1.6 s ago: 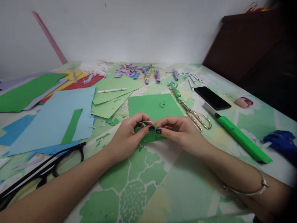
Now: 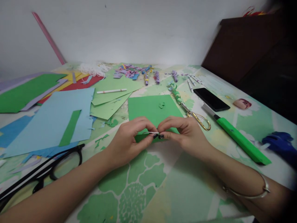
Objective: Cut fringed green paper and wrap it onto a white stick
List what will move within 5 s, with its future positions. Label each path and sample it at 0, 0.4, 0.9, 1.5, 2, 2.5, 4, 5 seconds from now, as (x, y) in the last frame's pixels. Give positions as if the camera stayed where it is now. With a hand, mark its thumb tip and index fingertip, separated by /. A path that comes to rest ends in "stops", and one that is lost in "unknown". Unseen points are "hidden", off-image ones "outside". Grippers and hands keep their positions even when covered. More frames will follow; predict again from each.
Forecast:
fringed green paper strip: (153, 136) (155, 139) (156, 139) (158, 142) (161, 151) (160, 148) (155, 134) (159, 148)
thin white stick: (154, 133) (155, 136) (157, 137) (156, 133) (160, 138) (157, 137) (151, 125) (158, 136)
left hand: (154, 134)/(156, 136) (156, 136)/(159, 139) (156, 136)/(161, 139) (155, 137)/(160, 138) (161, 144)/(164, 145) (159, 141)/(164, 143) (153, 130)/(156, 131) (161, 142)/(160, 143)
right hand: (160, 134)/(158, 136) (161, 134)/(160, 138) (161, 134)/(162, 139) (160, 139)/(161, 141) (164, 150)/(165, 148) (159, 147)/(163, 143) (157, 134)/(155, 134) (161, 151)/(162, 144)

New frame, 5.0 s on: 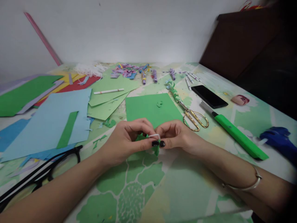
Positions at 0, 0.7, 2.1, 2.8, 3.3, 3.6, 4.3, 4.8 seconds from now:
fringed green paper strip: (156, 147) (151, 136) (153, 136) (151, 137) (149, 140) (151, 136) (154, 126) (152, 128)
thin white stick: (155, 135) (153, 131) (162, 144) (162, 144) (162, 148) (163, 148) (173, 144) (172, 146)
left hand: (157, 141)/(157, 142) (150, 134)/(155, 134) (150, 134)/(153, 135) (149, 136)/(153, 136) (149, 136)/(153, 139) (149, 137)/(152, 139) (142, 143)/(143, 147) (150, 140)/(156, 133)
right hand: (157, 150)/(159, 144) (156, 138)/(154, 128) (156, 133)/(154, 141) (156, 135)/(152, 141) (157, 137)/(153, 140) (159, 135)/(155, 138) (165, 122)/(161, 124) (162, 124)/(160, 128)

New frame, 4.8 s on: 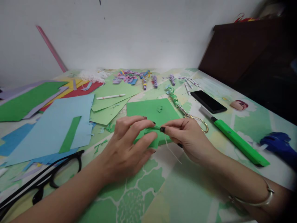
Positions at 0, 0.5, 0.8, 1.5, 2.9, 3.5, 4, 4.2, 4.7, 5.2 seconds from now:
fringed green paper strip: (152, 133) (151, 144) (147, 142) (148, 143) (145, 139) stops
thin white stick: (171, 151) (167, 155) (171, 153) (159, 141) (158, 139) (155, 145) (155, 140) stops
left hand: (150, 145)/(156, 139) (149, 144)/(155, 144) (146, 142)/(154, 142) (144, 137)/(153, 139) (149, 139)/(152, 140) (151, 145)/(152, 143) (151, 141)/(147, 138) stops
right hand: (162, 130)/(160, 133) (158, 142)/(154, 145) (159, 141)/(151, 144) (157, 142)/(152, 145) (158, 142)/(156, 142) (157, 144)/(155, 147) (155, 143)/(156, 143) (155, 143)/(156, 143) (157, 141)/(155, 144) (152, 145)/(155, 141)

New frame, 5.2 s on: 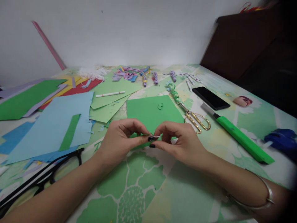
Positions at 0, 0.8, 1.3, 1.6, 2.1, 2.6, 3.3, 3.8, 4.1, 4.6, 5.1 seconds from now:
thin white stick: (156, 137) (157, 137) (155, 142) (155, 143) (157, 136) (155, 134) hidden hidden hidden hidden hidden
left hand: (152, 137)/(148, 135) (153, 137)/(146, 130) (153, 143)/(148, 134) (154, 144)/(151, 135) (153, 137)/(150, 132) (151, 136)/(150, 135) (152, 136)/(150, 133) (153, 136)/(150, 135) (152, 138)/(150, 137) (148, 136)/(149, 139) (152, 142)/(157, 144)
right hand: (152, 142)/(155, 139) (156, 139)/(157, 140) (160, 136)/(157, 147) (163, 136)/(158, 149) (157, 137)/(157, 139) (156, 137)/(154, 133) (157, 135)/(154, 134) (157, 136)/(154, 135) (157, 137)/(153, 137) (156, 133)/(155, 141) (157, 136)/(155, 142)

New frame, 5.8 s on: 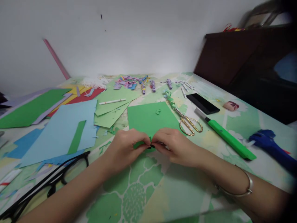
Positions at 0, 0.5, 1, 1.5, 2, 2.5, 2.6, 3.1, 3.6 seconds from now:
left hand: (148, 145)/(152, 148) (148, 147)/(150, 151) (150, 136)/(137, 136) (151, 137)/(138, 139) (148, 138)/(147, 138) (148, 137)/(148, 138) (147, 136)/(146, 138) (151, 133)/(149, 131) (152, 134)/(149, 132)
right hand: (155, 145)/(154, 149) (157, 147)/(155, 149) (165, 129)/(161, 125) (157, 136)/(155, 138) (157, 137)/(155, 139) (157, 135)/(155, 138) (157, 136)/(154, 138) (158, 136)/(155, 138) (157, 135)/(153, 136)

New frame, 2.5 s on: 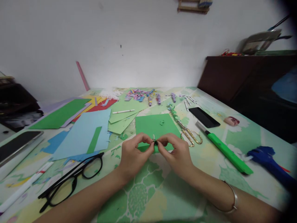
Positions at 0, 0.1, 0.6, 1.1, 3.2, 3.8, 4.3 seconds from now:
fringed green paper strip: (155, 147) (155, 146) (155, 147) (155, 147) (149, 143) (152, 145) (154, 147)
thin white stick: (154, 138) (153, 136) (154, 136) (154, 136) (145, 135) (148, 137) (149, 139)
blue hot glue gun: (269, 162) (269, 162) (269, 162) (269, 162) (269, 162) (267, 158) outside
left hand: (152, 143)/(152, 145) (152, 143)/(151, 144) (155, 141)/(153, 139) (156, 141)/(153, 140) (148, 138)/(144, 137) (150, 141)/(146, 139) (153, 142)/(145, 141)
right hand: (160, 143)/(158, 145) (159, 143)/(157, 145) (160, 143)/(158, 145) (160, 142)/(156, 143) outside (261, 163)/(271, 165) (280, 165)/(264, 166)

